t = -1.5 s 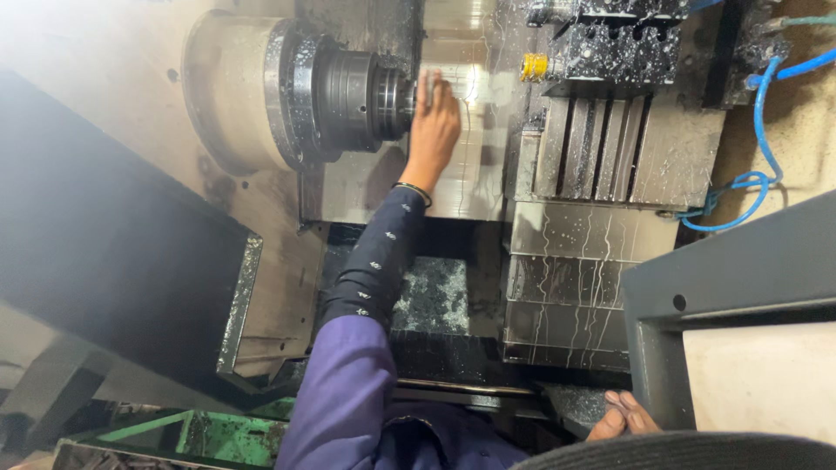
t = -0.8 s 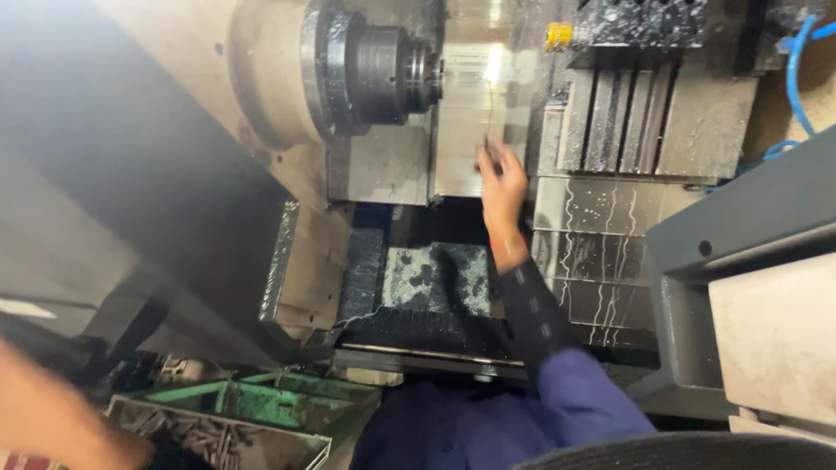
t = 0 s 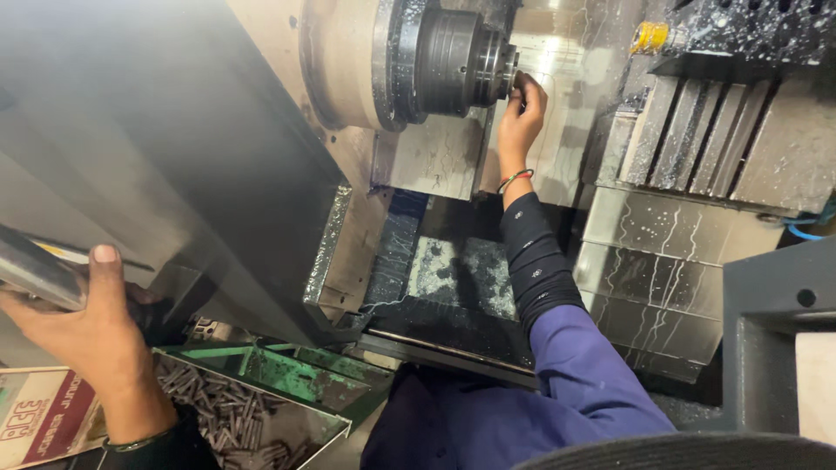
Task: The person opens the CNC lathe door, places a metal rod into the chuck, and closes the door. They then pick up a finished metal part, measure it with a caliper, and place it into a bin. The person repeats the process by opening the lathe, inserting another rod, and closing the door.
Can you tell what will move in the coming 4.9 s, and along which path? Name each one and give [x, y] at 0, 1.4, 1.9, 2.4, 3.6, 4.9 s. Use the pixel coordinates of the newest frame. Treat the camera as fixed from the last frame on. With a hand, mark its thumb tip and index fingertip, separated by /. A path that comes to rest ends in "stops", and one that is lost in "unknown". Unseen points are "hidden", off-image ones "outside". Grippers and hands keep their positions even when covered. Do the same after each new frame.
dark grey sliding lathe door: [144, 170] hidden hidden [142, 180] [384, 185] outside

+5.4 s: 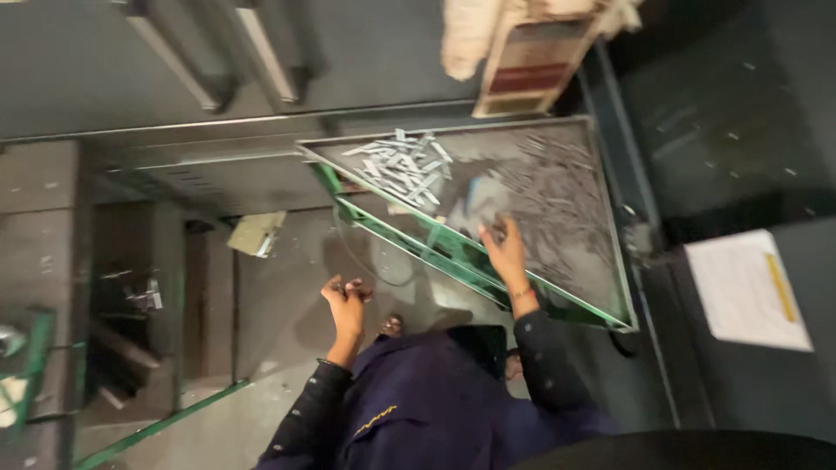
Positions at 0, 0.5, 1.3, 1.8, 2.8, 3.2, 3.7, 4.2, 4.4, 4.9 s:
small machined metal pin: hidden hidden [285, 258] [288, 261] [441, 303] outside outside outside outside outside
black air blow gun: [473, 209] [490, 188] [363, 300] [362, 315] [469, 206] stops
left hand: [352, 274]/[339, 266] [315, 264]/[297, 264] [273, 227]/[268, 228] [287, 231]/[274, 223] [443, 282]/[453, 278] [507, 379]/[513, 369] [475, 386]/[476, 374] [471, 378]/[466, 349] [472, 379]/[467, 344] [473, 379]/[466, 341]
right hand: [473, 217]/[495, 199] [464, 197]/[486, 177] [382, 323]/[373, 294] [379, 333]/[370, 306] [436, 302]/[446, 287] outside outside outside outside outside

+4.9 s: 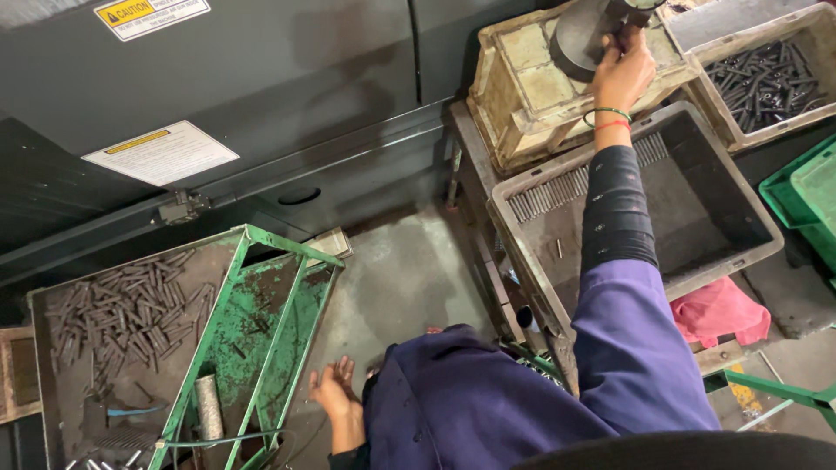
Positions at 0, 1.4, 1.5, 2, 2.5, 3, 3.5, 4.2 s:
small machined metal pin: [615, 43] [452, 220] [441, 232] [433, 275] [426, 310] [439, 303] [439, 312] [436, 312]
short thin gauge pin: [559, 248] [559, 248] [559, 248] [556, 246] [561, 236] [469, 295] [457, 305] [446, 313]
left hand: [328, 356]/[303, 360] [369, 308]/[366, 298] [385, 292]/[396, 284] [433, 305]/[439, 296] [436, 302]/[443, 292] [447, 304]/[448, 292] [442, 314]/[445, 302] [434, 319]/[436, 305]
right hand: [610, 26]/[621, 18] [498, 148]/[507, 157] [445, 242]/[443, 240] [551, 243]/[545, 230] [551, 232]/[563, 220] [480, 297]/[469, 286] [460, 305]/[461, 295] [449, 313]/[449, 304]

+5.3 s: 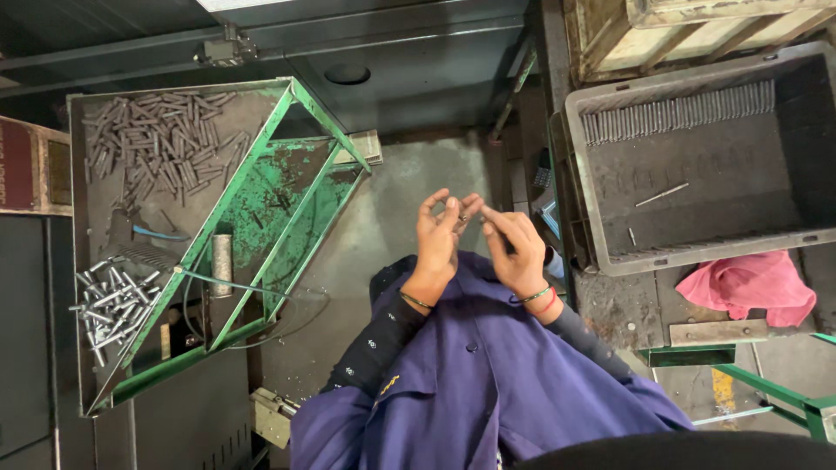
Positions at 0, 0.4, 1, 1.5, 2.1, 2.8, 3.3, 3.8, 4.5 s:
small machined metal pin: [460, 215] [455, 213] [454, 209] [465, 206] [462, 211] [574, 182] [673, 112] hidden hidden
short thin gauge pin: [481, 217] [467, 220] [467, 220] [480, 208] [608, 196] hidden hidden hidden hidden
left hand: [454, 200]/[448, 192] [449, 199]/[447, 193] [445, 198]/[446, 192] [462, 207]/[468, 198] [471, 213]/[471, 205] [528, 205]/[522, 189] [359, 256]/[350, 249] [307, 309]/[298, 307] outside
right hand: [485, 227]/[487, 212] [477, 230]/[480, 223] [478, 232]/[479, 223] [495, 215]/[495, 208] [602, 195]/[604, 192] [591, 188]/[596, 176] [687, 103]/[689, 96] [580, 84]/[575, 87] [187, 344]/[179, 336]

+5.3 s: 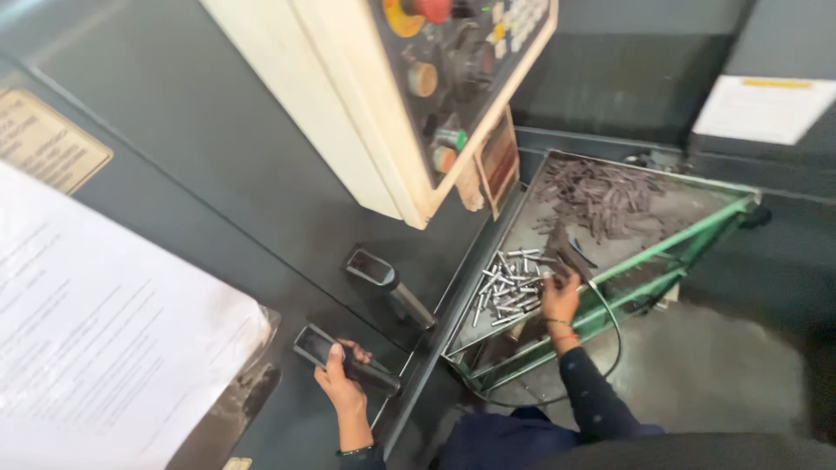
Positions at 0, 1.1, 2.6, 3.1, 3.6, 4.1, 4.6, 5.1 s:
sliding lathe door with paper sheet: [157, 300] outside outside outside outside outside outside outside
shiny stepped metal rod: [549, 272] [510, 415] [376, 268] [142, 396] [137, 398] [124, 405] [101, 417] [101, 417]
left hand: [335, 347]/[348, 346] [267, 463]/[290, 458] outside outside outside outside outside outside
right hand: [542, 263]/[556, 257] [525, 405]/[517, 398] [402, 273]/[398, 261] [162, 379]/[159, 379] [140, 403]/[137, 399] [141, 403]/[134, 404] [165, 407]/[135, 398] [481, 194]/[513, 163]

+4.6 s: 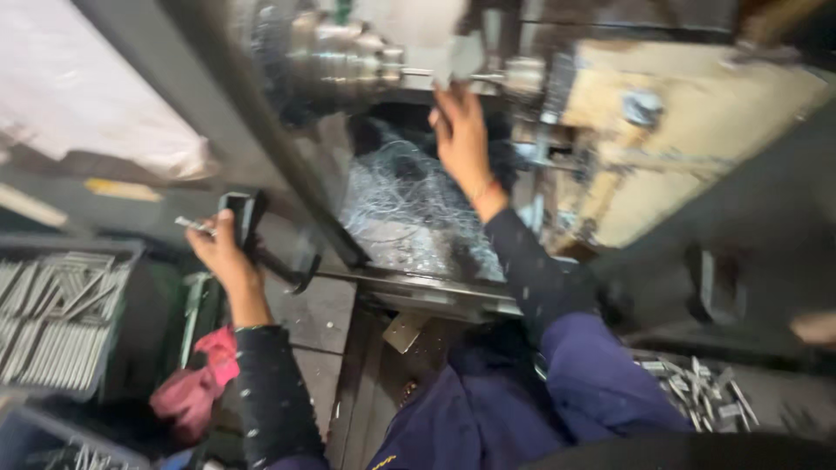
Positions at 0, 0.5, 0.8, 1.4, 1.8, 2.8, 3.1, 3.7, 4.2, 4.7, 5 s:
sliding lathe door with paper sheet: [118, 144] [294, 166] [403, 144] [499, 156] [338, 332] stops
shiny finished metal shaft: [196, 226] [291, 219] [438, 230] [491, 251] [487, 264] [401, 365] [395, 363] [418, 360] [445, 366] [385, 432] [321, 445]
left hand: [225, 215]/[211, 223] [326, 215]/[304, 214] [475, 238]/[450, 230] [533, 261]/[508, 250] [496, 265]/[494, 264] [399, 344]/[412, 354] [393, 339]/[404, 350] [422, 341]/[431, 350] [453, 381]/[455, 360] [397, 444]/[388, 435] [337, 453]/[323, 450]
right hand: [433, 116]/[433, 87] outside outside [729, 449]/outside outside outside outside outside [683, 462]/[719, 464] [749, 378]/[786, 398] [431, 352]/[433, 338]

